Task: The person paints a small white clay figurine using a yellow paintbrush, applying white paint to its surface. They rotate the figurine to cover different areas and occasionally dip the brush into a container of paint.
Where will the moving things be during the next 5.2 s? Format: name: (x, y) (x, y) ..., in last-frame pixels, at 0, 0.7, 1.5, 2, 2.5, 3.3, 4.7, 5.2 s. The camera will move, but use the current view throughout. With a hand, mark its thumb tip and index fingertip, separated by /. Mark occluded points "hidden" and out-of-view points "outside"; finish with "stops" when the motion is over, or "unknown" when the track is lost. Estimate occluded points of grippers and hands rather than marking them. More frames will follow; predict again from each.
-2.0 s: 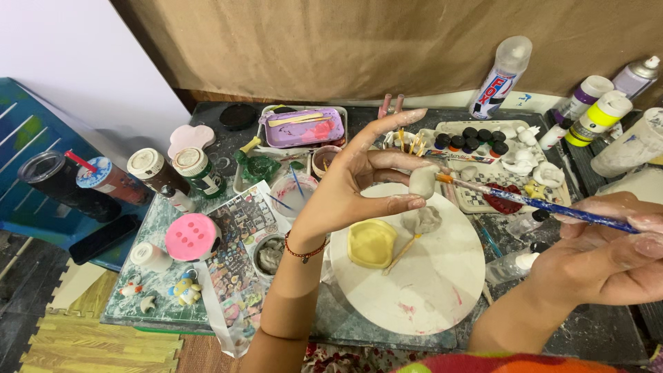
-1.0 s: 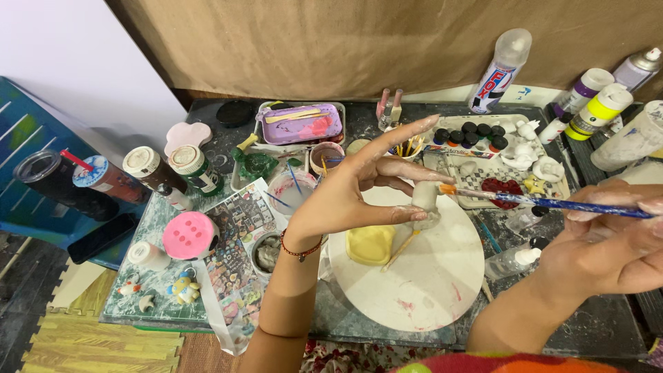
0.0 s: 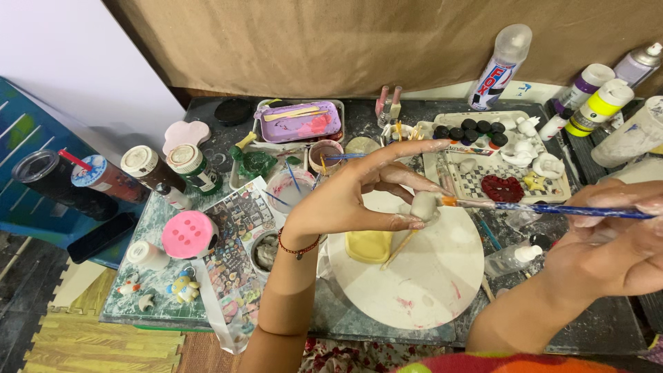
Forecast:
small grey-white clay figurine: (425, 205) (422, 198) (420, 198) (427, 168) (419, 138) (450, 149) (445, 174) (418, 183)
blue-handled paintbrush with orange bristles: (547, 208) (540, 213) (537, 213) (589, 167) (556, 175) (528, 157) (525, 143) (506, 148)
left hand: (414, 231)/(437, 146) (414, 222)/(428, 137) (412, 220)/(429, 136) (426, 195)/(416, 106) (419, 155)/(403, 125) (447, 172)/(431, 120) (420, 134)/(466, 180) (403, 137)/(435, 183)
right hand: outside/(620, 208) (661, 234)/(619, 218) (645, 243)/(607, 224) outside/(611, 237) (619, 202)/(614, 195) (441, 168)/(502, 176) (438, 183)/(499, 178) (426, 198)/(479, 186)

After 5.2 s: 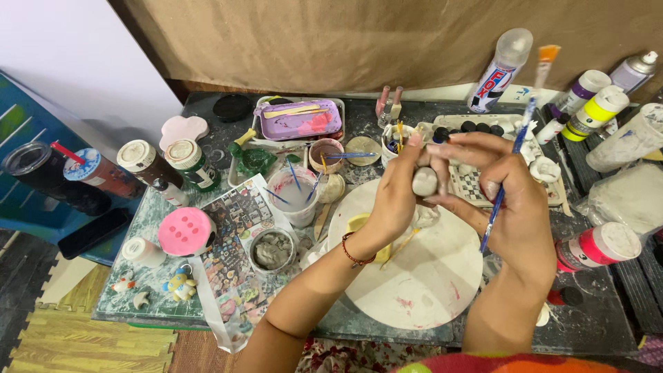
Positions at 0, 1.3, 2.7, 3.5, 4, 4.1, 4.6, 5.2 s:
small grey-white clay figurine: (425, 181) (354, 163) (364, 166) (362, 167) (363, 167) (362, 166) (371, 166) (365, 163)
blue-handled paintbrush with orange bristles: (517, 148) (419, 244) (425, 243) (431, 245) (418, 249) (423, 258) (473, 241) (416, 252)
left hand: (411, 135)/(441, 181) (319, 134)/(372, 164) (333, 136)/(378, 166) (327, 134)/(373, 164) (333, 136)/(377, 170) (330, 131)/(374, 166) (347, 128)/(385, 157) (340, 127)/(380, 161)
right hand: (433, 197)/(488, 186) (423, 262)/(431, 259) (431, 268)/(430, 256) (431, 270)/(440, 257) (426, 250)/(423, 253) (416, 277)/(422, 265) (458, 250)/(465, 233) (425, 272)/(439, 267)

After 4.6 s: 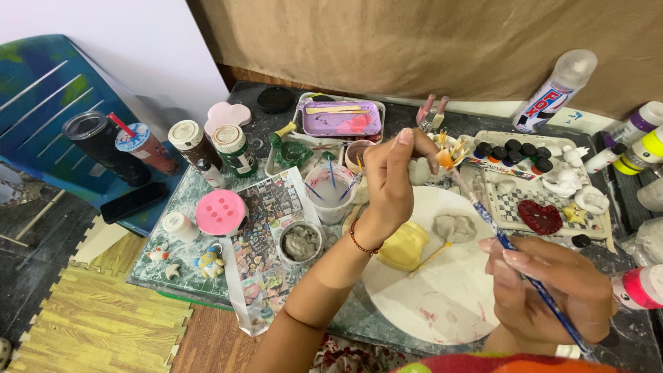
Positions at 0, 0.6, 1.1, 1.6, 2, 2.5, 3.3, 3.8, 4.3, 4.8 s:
blue-handled paintbrush with orange bristles: (518, 259) (459, 262) (460, 268) (463, 265) (467, 270) (457, 263) (455, 264) (456, 268) (451, 263) (465, 270)
left hand: (400, 131)/(433, 164) (393, 130)/(428, 168) (386, 125)/(422, 164) (383, 127)/(419, 165) (383, 126)/(421, 164) (382, 125)/(419, 163) (382, 124)/(420, 159) (384, 127)/(422, 159) (386, 118)/(426, 160) (384, 121)/(423, 157)
right hand: (499, 267)/(511, 250) (467, 284)/(483, 280) (471, 283)/(476, 277) (478, 278)/(485, 280) (477, 276)/(481, 278) (466, 277)/(474, 275) (457, 275)/(463, 270) (465, 282)/(471, 275) (448, 279)/(458, 271) (469, 274)/(476, 273)

